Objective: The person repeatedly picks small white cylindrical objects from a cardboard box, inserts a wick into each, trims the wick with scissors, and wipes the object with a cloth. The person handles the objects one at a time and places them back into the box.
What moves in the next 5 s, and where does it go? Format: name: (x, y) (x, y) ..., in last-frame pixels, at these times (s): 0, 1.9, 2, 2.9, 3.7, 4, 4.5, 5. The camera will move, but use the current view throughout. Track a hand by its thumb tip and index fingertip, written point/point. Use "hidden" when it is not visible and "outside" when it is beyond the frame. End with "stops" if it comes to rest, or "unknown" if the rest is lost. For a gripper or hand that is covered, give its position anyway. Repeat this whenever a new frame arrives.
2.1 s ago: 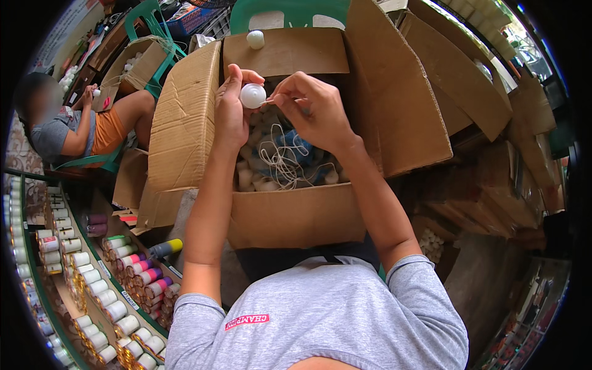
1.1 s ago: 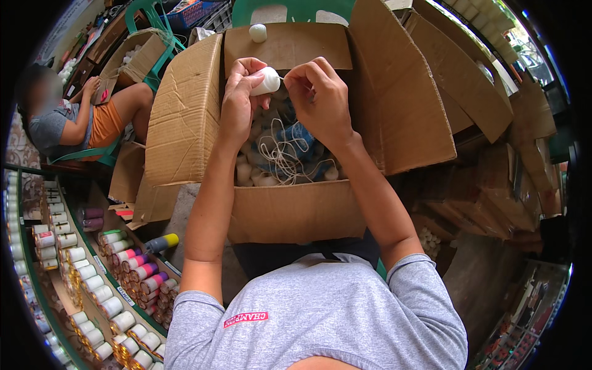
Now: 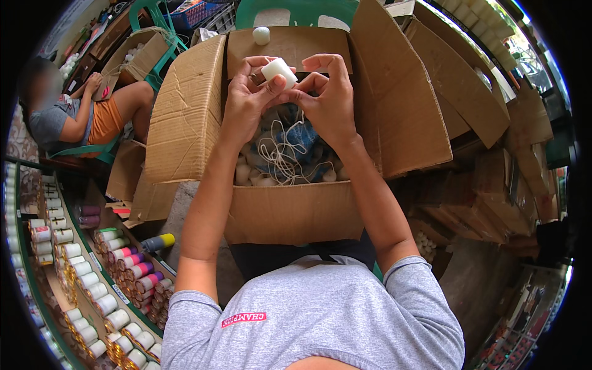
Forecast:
small white candle: (279, 74) (270, 91) (269, 91) (272, 91) (282, 103) (286, 103) (275, 66) (265, 66)
white wick string: (280, 153) (280, 155) (280, 155) (280, 156) (279, 156) (280, 156) (280, 155) (267, 161)
left hand: (283, 76)/(273, 61) (287, 80)/(285, 80) (287, 80)/(284, 80) (290, 82)/(286, 78) (277, 73)/(282, 77) (288, 71)/(295, 72) (274, 65)/(269, 55) (259, 66)/(270, 54)
right hand: (283, 90)/(307, 66) (293, 79)/(298, 75) (292, 79)/(297, 75) (293, 82)/(293, 82) (290, 89)/(291, 85) (290, 80)/(292, 77) (305, 94)/(305, 97) (311, 100)/(306, 95)

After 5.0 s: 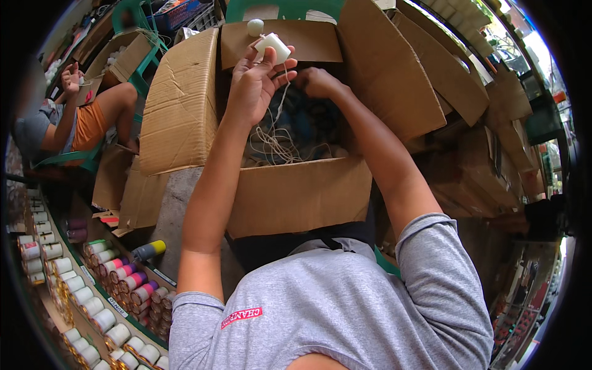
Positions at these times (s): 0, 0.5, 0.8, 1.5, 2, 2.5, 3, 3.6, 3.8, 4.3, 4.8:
small white candle: (273, 49) (275, 53) (285, 67) (272, 89) (273, 100) (291, 110) (294, 110) (290, 116) (286, 115) (235, 81) (230, 62)
blue-handled scissors: hidden hidden (384, 46) (326, 103) (328, 123) (364, 85) (365, 84) (359, 84) (350, 89) (324, 104) (282, 112)
white wick string: (274, 142) (279, 138) (289, 139) (291, 142) (293, 146) (300, 147) (299, 145) (298, 147) (300, 147) (286, 141) (255, 80)
left hand: (270, 48)/(277, 40) (282, 53)/(278, 40) (292, 70)/(290, 57) (268, 93)/(270, 76) (270, 102)/(271, 84) (293, 114)/(294, 103) (293, 113)/(293, 103) (293, 122)/(294, 109) (294, 118)/(296, 108) (231, 74)/(250, 73) (225, 68)/(230, 52)
right hand: (306, 89)/(300, 86) (324, 119)/(324, 109) (378, 46)/(366, 37) (322, 132)/(334, 115) (322, 143)/(333, 136) (329, 92)/(334, 88) (330, 88)/(333, 92) (316, 90)/(320, 98) (309, 100)/(312, 104) (305, 120)/(312, 119) (299, 85)/(264, 114)

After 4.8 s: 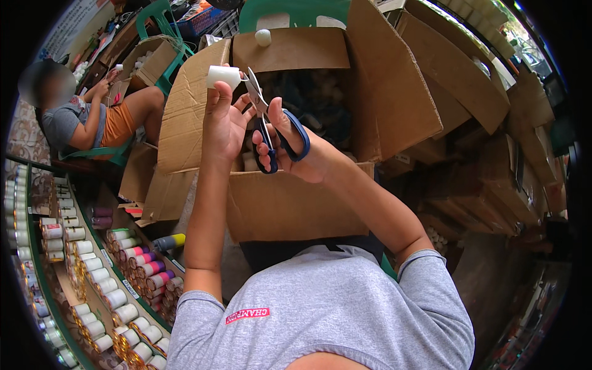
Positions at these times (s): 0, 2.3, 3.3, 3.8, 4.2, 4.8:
small white candle: hidden hidden hidden (276, 78) (290, 70) (281, 53)
blue cloth: (319, 116) (314, 104) (307, 105) (309, 69) (302, 86) (301, 76)
white wick string: (248, 92) (294, 106) hidden hidden hidden hidden
right hand: (278, 97)/(255, 124) (317, 99)/(327, 96) (320, 96)/(329, 93) (312, 43)/(312, 39) (305, 54)/(306, 54) (308, 49)/(306, 42)

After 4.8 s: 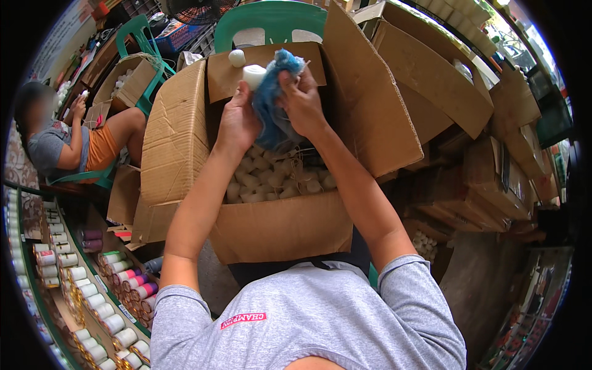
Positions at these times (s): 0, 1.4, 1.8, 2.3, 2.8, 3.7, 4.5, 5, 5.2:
small white candle: (254, 77) (267, 100) (264, 98) (282, 87) (253, 84) (257, 86) (254, 84) stops
blue cloth: (276, 100) (278, 103) (273, 108) (280, 118) (277, 124) (270, 139) stops
left hand: (242, 80)/(257, 76) (271, 95)/(276, 83) (260, 92)/(271, 85) (276, 91)/(278, 72) (248, 81)/(252, 79) (239, 77)/(256, 84) (239, 75)/(256, 82) (238, 74)/(253, 76) (239, 75)/(252, 77)
right hand: (281, 71)/(279, 64) (273, 80)/(282, 75) (268, 86)/(271, 80) (297, 72)/(287, 73) (302, 83)/(307, 84) (273, 84)/(277, 81) (273, 88)/(270, 83) stops

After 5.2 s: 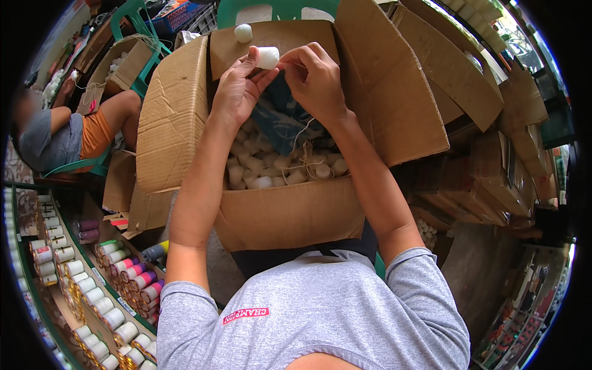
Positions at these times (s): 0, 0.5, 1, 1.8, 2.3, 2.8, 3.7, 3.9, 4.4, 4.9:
small white candle: (266, 57) (270, 58) (268, 57) (277, 79) (266, 89) (261, 90) (268, 89) (261, 81) (262, 83) (252, 75)
white wick string: (302, 131) (301, 132) (299, 130) (292, 113) (268, 124) (264, 123) (272, 126) stops
left hand: (251, 48)/(264, 52) (261, 49)/(265, 51) (257, 48)/(263, 51) (285, 75)/(285, 66) (279, 57)/(278, 66) (276, 62)/(279, 63) (274, 69)/(274, 68) (277, 71)/(276, 67) (276, 69)/(274, 68) (280, 63)/(272, 62)

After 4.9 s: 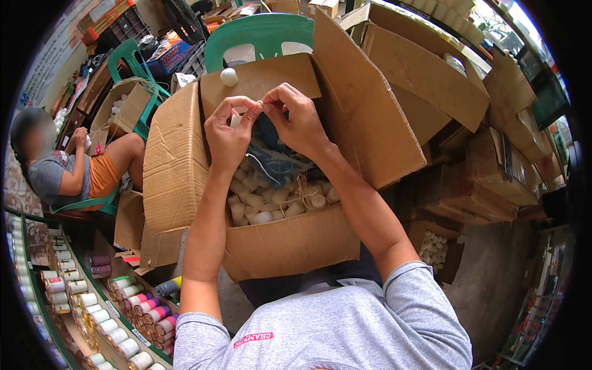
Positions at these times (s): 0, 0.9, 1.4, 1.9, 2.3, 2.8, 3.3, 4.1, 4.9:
small white candle: (237, 120) (238, 117) (239, 115) (223, 96) (249, 95) (231, 97) (242, 147) (250, 166) (202, 131)
blue-handled scissors: hidden hidden hidden hidden hidden (325, 168) (321, 101) (357, 118) (261, 198)
white wick string: (259, 164) (259, 169) (264, 157) (243, 167) (246, 165) (240, 175) (245, 204) (264, 208) (228, 164)
left hand: (260, 106)/(253, 106) (260, 112)/(258, 114) (216, 96)/(233, 92) (234, 93)/(228, 88) (259, 102)/(255, 80) (236, 98)/(232, 85) (248, 151)/(248, 134) (260, 171)/(253, 151) (195, 144)/(202, 117)
right hand: (267, 106)/(270, 105) (268, 114)/(272, 109) (251, 123)/(255, 124) (318, 161)/(318, 160) (314, 171)/(306, 157) (326, 171)/(320, 151) (292, 124)/(297, 82) (309, 150)/(323, 99) (271, 171)/(242, 206)

